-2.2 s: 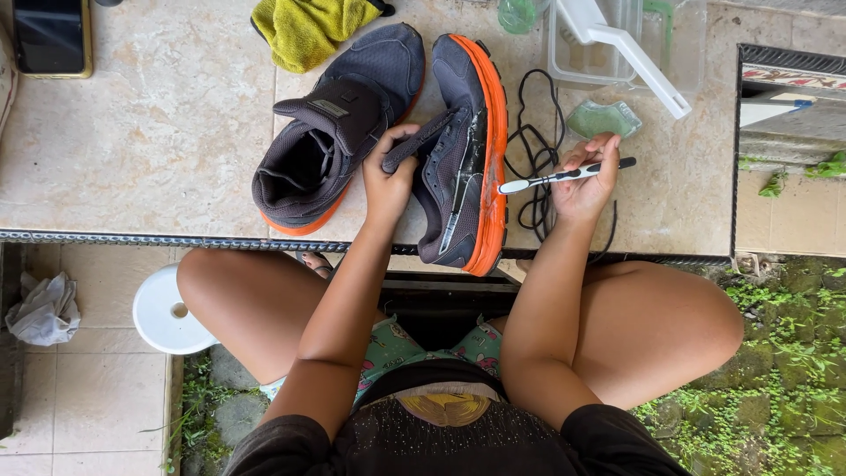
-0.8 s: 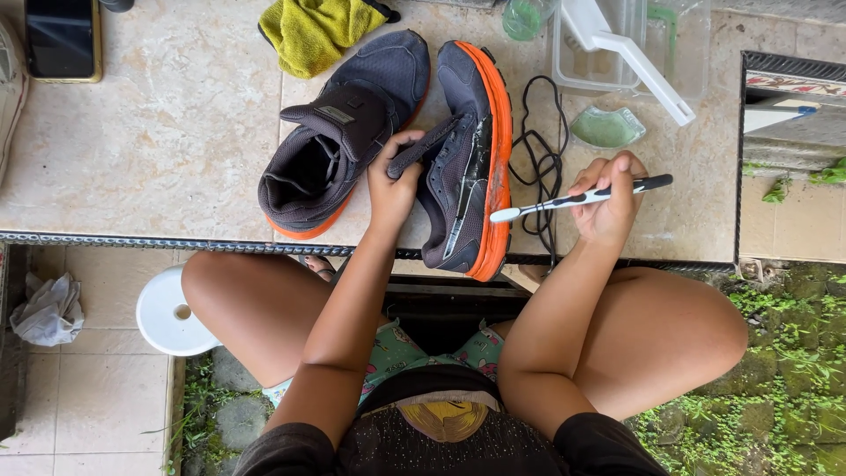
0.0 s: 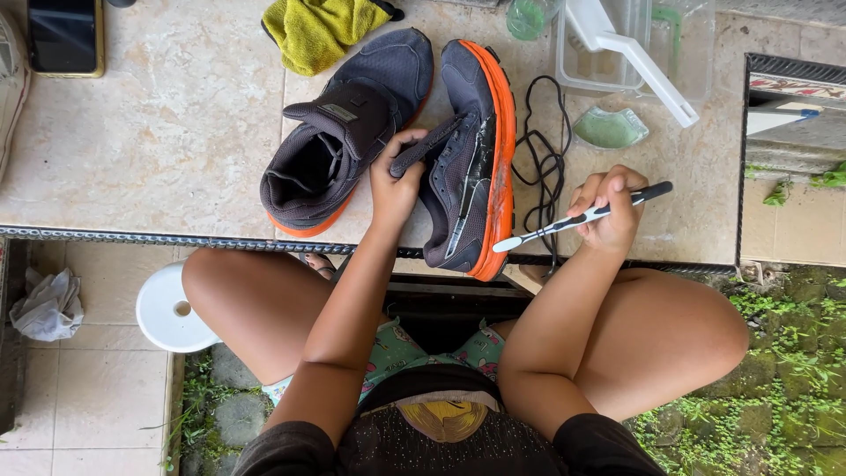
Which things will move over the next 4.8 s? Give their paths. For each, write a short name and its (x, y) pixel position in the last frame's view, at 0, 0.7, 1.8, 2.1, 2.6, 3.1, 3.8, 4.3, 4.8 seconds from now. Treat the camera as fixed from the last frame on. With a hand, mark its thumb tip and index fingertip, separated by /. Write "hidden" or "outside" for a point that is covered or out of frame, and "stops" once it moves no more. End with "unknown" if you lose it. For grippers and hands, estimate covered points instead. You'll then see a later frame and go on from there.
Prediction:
black and white toothbrush: (584, 217) (566, 210) (552, 215) (567, 208) (558, 223) (592, 204) (645, 174) stops
right hand: (622, 176)/(605, 206) (604, 166)/(590, 192) (579, 172)/(569, 198) (605, 163)/(591, 190) (578, 181)/(574, 209) (663, 173)/(634, 189) (687, 178)/(666, 189) (678, 177)/(665, 182) (692, 181)/(663, 190)

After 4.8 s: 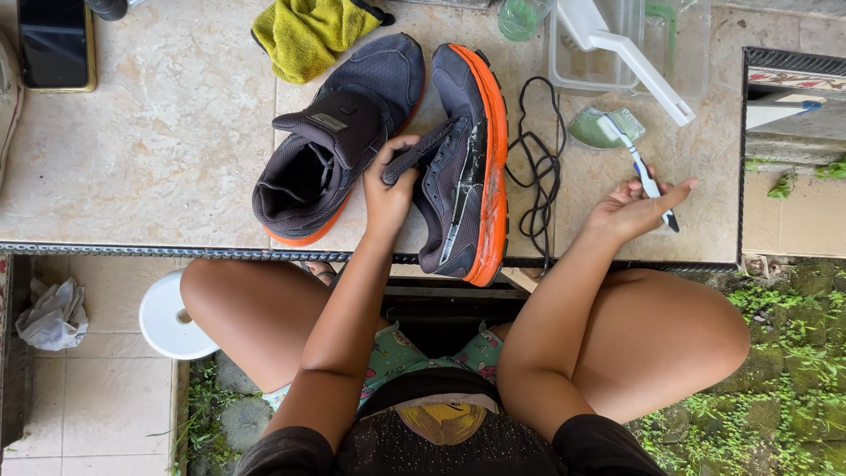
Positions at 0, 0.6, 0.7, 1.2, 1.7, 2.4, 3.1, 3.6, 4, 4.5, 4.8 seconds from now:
black and white toothbrush: (640, 169) (578, 161) (578, 161) (593, 137) (585, 125) (580, 137) (583, 135) (580, 126) (578, 123) (580, 139) (579, 129)
left hand: (413, 171)/(416, 136) (413, 170)/(417, 135) (412, 171)/(417, 136) (417, 166)/(424, 135) (421, 156)/(426, 130) (420, 163)/(427, 131) stops
right hand: (688, 180)/(660, 188) (640, 155)/(609, 160) (637, 154)/(608, 159) (628, 142)/(633, 128) (626, 115)/(624, 105) (621, 122)/(619, 115) (625, 124)/(619, 115) (624, 120)/(616, 108) (621, 121)/(620, 107) (632, 121)/(598, 121) (629, 123)/(617, 101)

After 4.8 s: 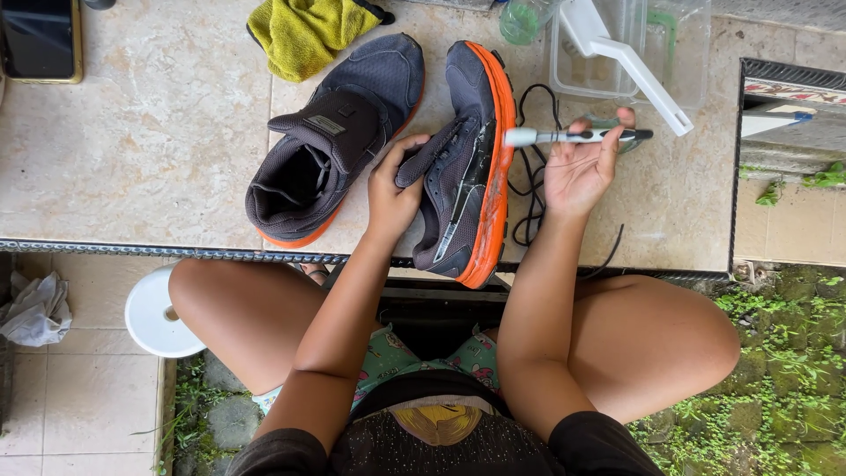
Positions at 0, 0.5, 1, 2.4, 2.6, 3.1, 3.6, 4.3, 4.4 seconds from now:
black and white toothbrush: (578, 136) (581, 142) (581, 143) (578, 148) (582, 150) (580, 150) (595, 150) (612, 184) (619, 185)
right hand: (628, 131)/(616, 110) (630, 133)/(619, 108) (630, 134)/(618, 109) (622, 132)/(615, 111) (629, 138)/(623, 113) (621, 131)/(613, 110) (619, 130)/(620, 139) (642, 160)/(642, 176) (655, 163)/(652, 173)

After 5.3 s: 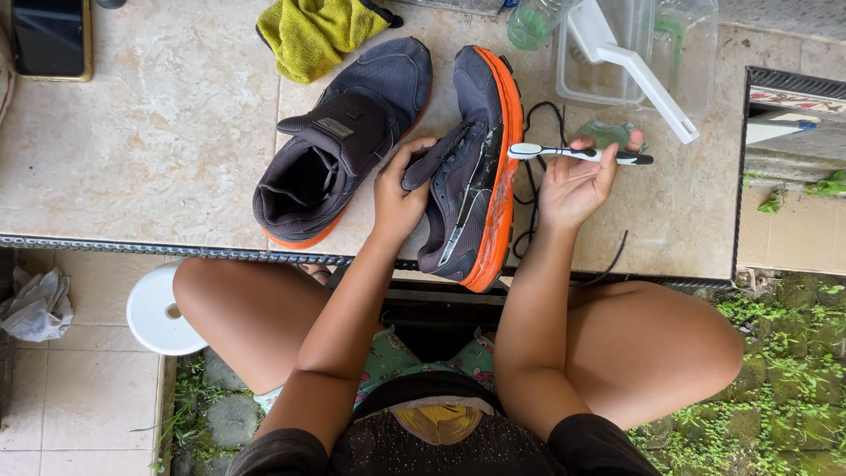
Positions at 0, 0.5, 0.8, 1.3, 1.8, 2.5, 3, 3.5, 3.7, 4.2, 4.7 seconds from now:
black and white toothbrush: (580, 155) (577, 152) (579, 157) (577, 158) (571, 153) (573, 151) (559, 166) (559, 161) (555, 161) (561, 164) (611, 181)
right hand: (630, 150)/(596, 142) (620, 149)/(601, 135) (616, 150)/(605, 130) (615, 150)/(610, 136) (610, 146)/(596, 129) (611, 143)/(604, 119) (589, 146)/(582, 136) (588, 141)/(583, 138) (581, 139)/(576, 139) (582, 141)/(584, 139) (653, 184)/(623, 179)

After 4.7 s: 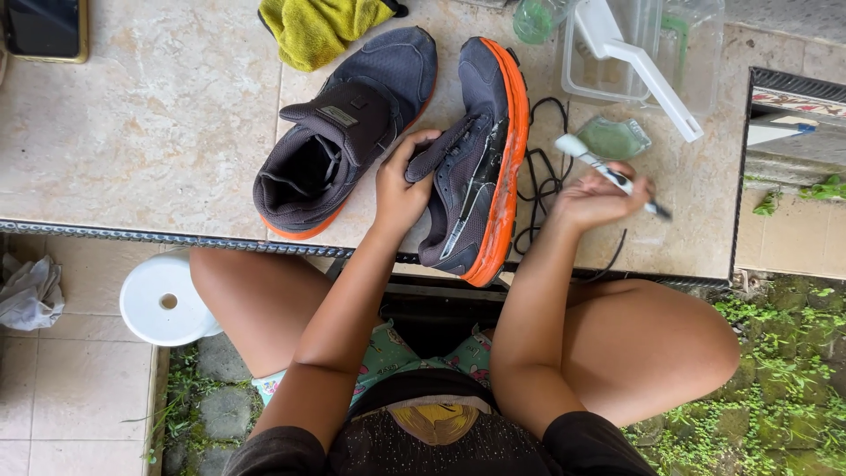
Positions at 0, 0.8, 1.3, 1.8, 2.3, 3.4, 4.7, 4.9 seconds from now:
black and white toothbrush: (612, 177) (644, 185) (590, 174) (570, 180) (573, 176) (561, 188) (550, 200) (545, 200)
right hand: (655, 182)/(624, 176) (663, 188)/(666, 195) (620, 156)/(624, 154) (582, 155)/(587, 156) (591, 152)/(595, 153) (575, 164)/(578, 161) (554, 178)/(563, 173) (545, 181)/(556, 174)

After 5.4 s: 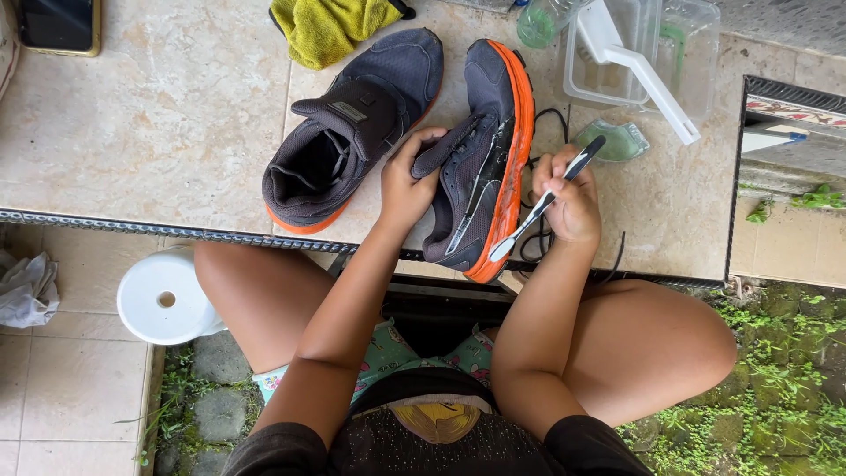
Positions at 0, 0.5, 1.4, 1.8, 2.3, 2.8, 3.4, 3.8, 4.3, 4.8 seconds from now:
black and white toothbrush: (547, 198) (538, 200) (554, 182) (549, 189) (563, 175) (562, 178) (553, 188) (565, 178) (568, 175) (597, 165)
right hand: (554, 177)/(562, 172) (547, 181)/(549, 175) (569, 162)/(567, 161) (560, 165)/(563, 163) (578, 151)/(579, 151) (581, 157)/(581, 156) (568, 168)/(571, 165) (581, 157)/(585, 156) (590, 154)/(589, 155) (638, 161)/(628, 153)

